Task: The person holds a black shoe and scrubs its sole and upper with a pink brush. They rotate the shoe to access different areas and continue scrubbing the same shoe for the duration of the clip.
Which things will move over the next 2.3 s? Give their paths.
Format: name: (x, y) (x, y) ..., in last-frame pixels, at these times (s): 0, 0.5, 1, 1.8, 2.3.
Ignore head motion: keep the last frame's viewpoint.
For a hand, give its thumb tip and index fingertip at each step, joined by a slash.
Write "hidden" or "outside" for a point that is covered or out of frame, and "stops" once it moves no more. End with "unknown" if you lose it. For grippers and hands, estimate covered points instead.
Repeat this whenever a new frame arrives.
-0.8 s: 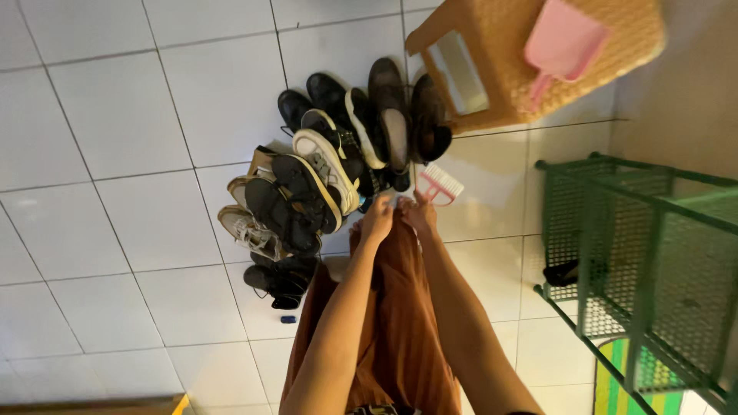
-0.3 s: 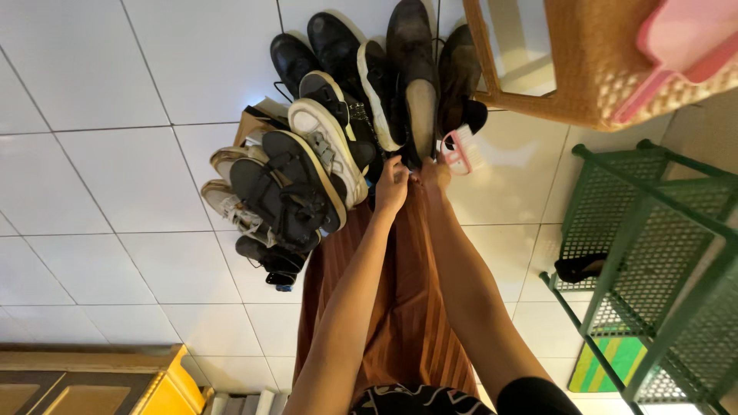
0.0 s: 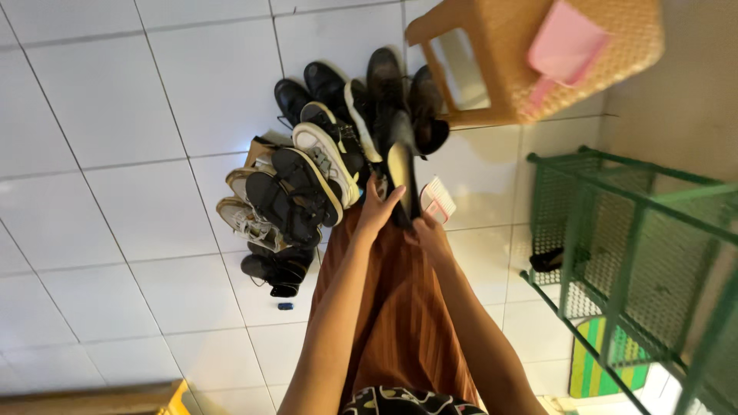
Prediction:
black flat shoe: (401, 168) (378, 228) (361, 250) (360, 261) (358, 266)
pink hand brush: (436, 202) (437, 231) (414, 233) (399, 214) (428, 210)
left hand: (400, 188)/(375, 174) (374, 228)/(366, 216) (353, 247)/(356, 232) (355, 246)/(362, 243) (354, 251)/(361, 246)
right hand: (413, 218)/(408, 211) (443, 265)/(440, 261) (436, 269)/(431, 260) (428, 196)/(423, 199) (450, 193)/(445, 195)

